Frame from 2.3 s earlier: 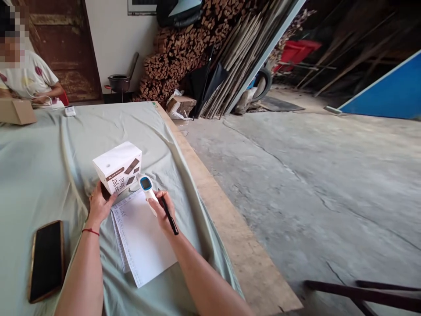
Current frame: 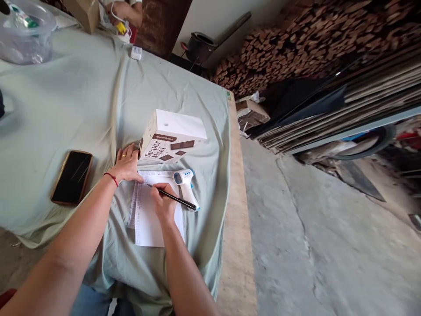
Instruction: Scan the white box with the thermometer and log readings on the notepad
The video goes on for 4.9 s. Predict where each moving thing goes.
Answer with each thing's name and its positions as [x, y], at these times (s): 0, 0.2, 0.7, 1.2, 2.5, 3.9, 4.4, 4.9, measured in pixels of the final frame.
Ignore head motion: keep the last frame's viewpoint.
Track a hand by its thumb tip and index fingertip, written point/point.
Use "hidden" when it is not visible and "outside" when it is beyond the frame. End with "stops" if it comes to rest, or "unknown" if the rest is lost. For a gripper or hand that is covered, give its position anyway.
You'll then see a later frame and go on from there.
white Super Meal box: [171, 138] [171, 138] [171, 138] [171, 138] [171, 138] [166, 135] [169, 135] [165, 130]
white and blue infrared thermometer: [187, 186] [187, 186] [187, 186] [187, 186] [187, 186] [177, 168] stops
black pen: [175, 197] [170, 197] [169, 197] [169, 197] [173, 201] [195, 200] [199, 201] [198, 202]
left hand: [141, 183]/[140, 155] [141, 184]/[140, 154] [141, 184]/[141, 154] [141, 184]/[141, 153] [141, 180]/[140, 153] [148, 147]/[145, 136] [151, 152]/[146, 136] unknown
right hand: [153, 187]/[153, 189] [151, 189]/[151, 190] [150, 190]/[150, 191] [151, 190]/[151, 191] [157, 189]/[156, 191] [177, 178]/[178, 180] [181, 179]/[181, 183] [181, 180]/[181, 183]

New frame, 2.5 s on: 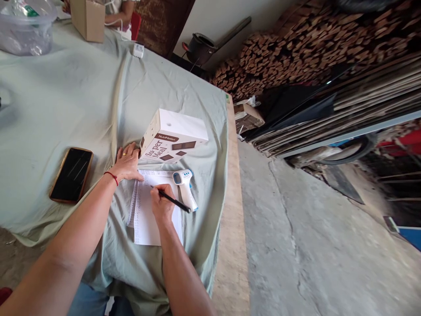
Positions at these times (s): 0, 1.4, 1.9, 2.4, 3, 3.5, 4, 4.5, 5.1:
white Super Meal box: [172, 138] [168, 134] [171, 134] [167, 130] [162, 124] stops
white and blue infrared thermometer: [185, 187] [178, 168] [181, 168] [181, 169] [185, 173] [185, 185] stops
black pen: [173, 200] [195, 200] [198, 200] [198, 202] [188, 197] [174, 200] [167, 198] stops
left hand: [140, 179]/[140, 152] [149, 146]/[146, 135] [152, 151]/[147, 135] unknown
right hand: [157, 188]/[156, 190] [178, 177]/[178, 180] [181, 178]/[181, 182] [182, 180]/[182, 183] [179, 181]/[185, 185] [153, 190]/[151, 187] [150, 189]/[148, 189] stops

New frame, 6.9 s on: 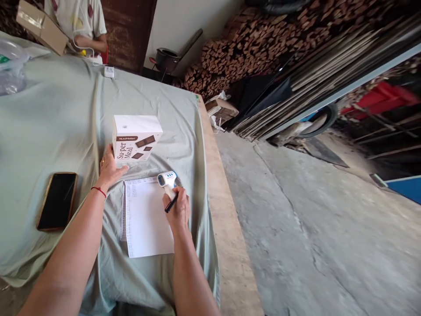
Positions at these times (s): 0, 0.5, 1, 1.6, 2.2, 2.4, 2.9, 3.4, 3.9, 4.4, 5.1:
white Super Meal box: [136, 140] [134, 142] [137, 146] [140, 151] [137, 144] stops
white and blue infrared thermometer: [169, 184] [166, 178] [153, 182] [155, 182] [167, 183] [169, 184] [173, 192] stops
black pen: [172, 203] [182, 209] [183, 211] [185, 207] [174, 205] [189, 229] [160, 207] stops
left hand: [127, 167]/[112, 143] [124, 155]/[121, 152] unknown
right hand: [167, 195]/[171, 192] [167, 190]/[173, 191] [158, 193]/[162, 194] [163, 190]/[164, 192] [171, 191]/[173, 191] [167, 195]/[161, 188] [140, 201]/[140, 202] [139, 202]/[138, 202] [140, 202]/[139, 202] stops

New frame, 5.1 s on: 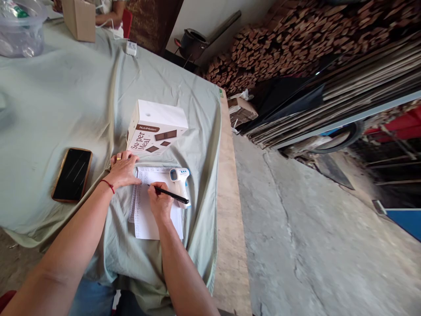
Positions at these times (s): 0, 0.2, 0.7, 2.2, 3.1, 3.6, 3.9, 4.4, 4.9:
white and blue infrared thermometer: [181, 183] [181, 183] [181, 183] [181, 183] [181, 183] [181, 183] [181, 183] [186, 180] [185, 174]
black pen: [170, 194] [174, 198] hidden hidden [213, 178] [209, 177] [214, 176] [192, 202] [187, 194]
white paper notepad: [155, 205] [155, 205] [155, 205] [155, 205] [155, 205] [155, 205] [155, 205] [166, 203] [149, 196]
pale green tablecloth: [106, 135] [106, 135] hidden hidden [109, 136] [115, 140] [108, 139] stops
left hand: [137, 183]/[138, 162] [137, 182]/[137, 160] [134, 177]/[136, 157] [140, 179]/[138, 169] outside/[195, 280] outside outside/[222, 315] [153, 182]/[152, 175] [141, 165]/[141, 162]

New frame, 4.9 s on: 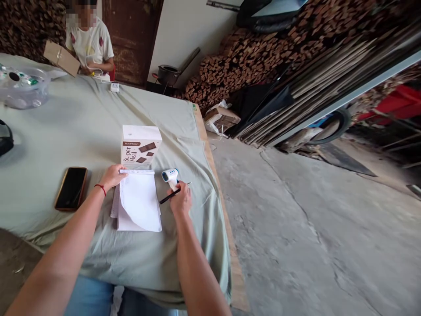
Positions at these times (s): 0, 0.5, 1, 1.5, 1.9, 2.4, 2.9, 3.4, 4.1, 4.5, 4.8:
white Super Meal box: [140, 146] [140, 146] [140, 146] [139, 143] [139, 141] [142, 142] [143, 141] [133, 138] stops
white and blue infrared thermometer: [171, 179] [166, 177] [159, 170] [152, 174] [151, 169] [150, 168] [151, 168] [160, 175] [163, 181] stops
black pen: [171, 195] [171, 198] [172, 192] [164, 197] [161, 192] [160, 191] [162, 191] [161, 191] [153, 194] [148, 192] [147, 192]
left hand: [127, 174]/[129, 172] [127, 184]/[129, 175] [126, 180]/[125, 173] unknown
right hand: [172, 188]/[177, 185] [168, 191]/[172, 189] [159, 177]/[167, 180] [153, 180]/[158, 183] [151, 175]/[156, 179] [149, 173]/[155, 179] [151, 172]/[155, 179] [158, 180]/[164, 180] [134, 187]/[134, 186] stops

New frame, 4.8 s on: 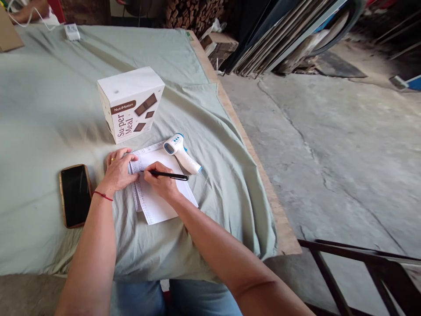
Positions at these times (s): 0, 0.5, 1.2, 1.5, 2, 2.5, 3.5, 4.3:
white Super Meal box: [131, 105] [131, 105] [131, 105] [131, 105] [131, 105] [131, 105] [130, 102] [138, 111]
white and blue infrared thermometer: [181, 153] [181, 153] [181, 153] [181, 153] [181, 153] [181, 153] [173, 146] [159, 150]
black pen: [168, 175] [169, 176] [169, 177] [171, 176] [172, 176] [175, 176] [176, 168] [190, 172]
left hand: [136, 175]/[137, 163] [137, 175]/[136, 164] [135, 176]/[137, 164] [135, 176]/[137, 164] [136, 176]/[137, 164] [136, 177]/[137, 165] [121, 138]/[108, 122] [122, 142]/[117, 136]
right hand: [146, 172]/[147, 175] [146, 173]/[148, 176] [147, 173]/[149, 175] [148, 174]/[150, 176] [149, 173]/[150, 175] [151, 173]/[152, 175] [174, 159]/[176, 156] [161, 160]/[168, 159]

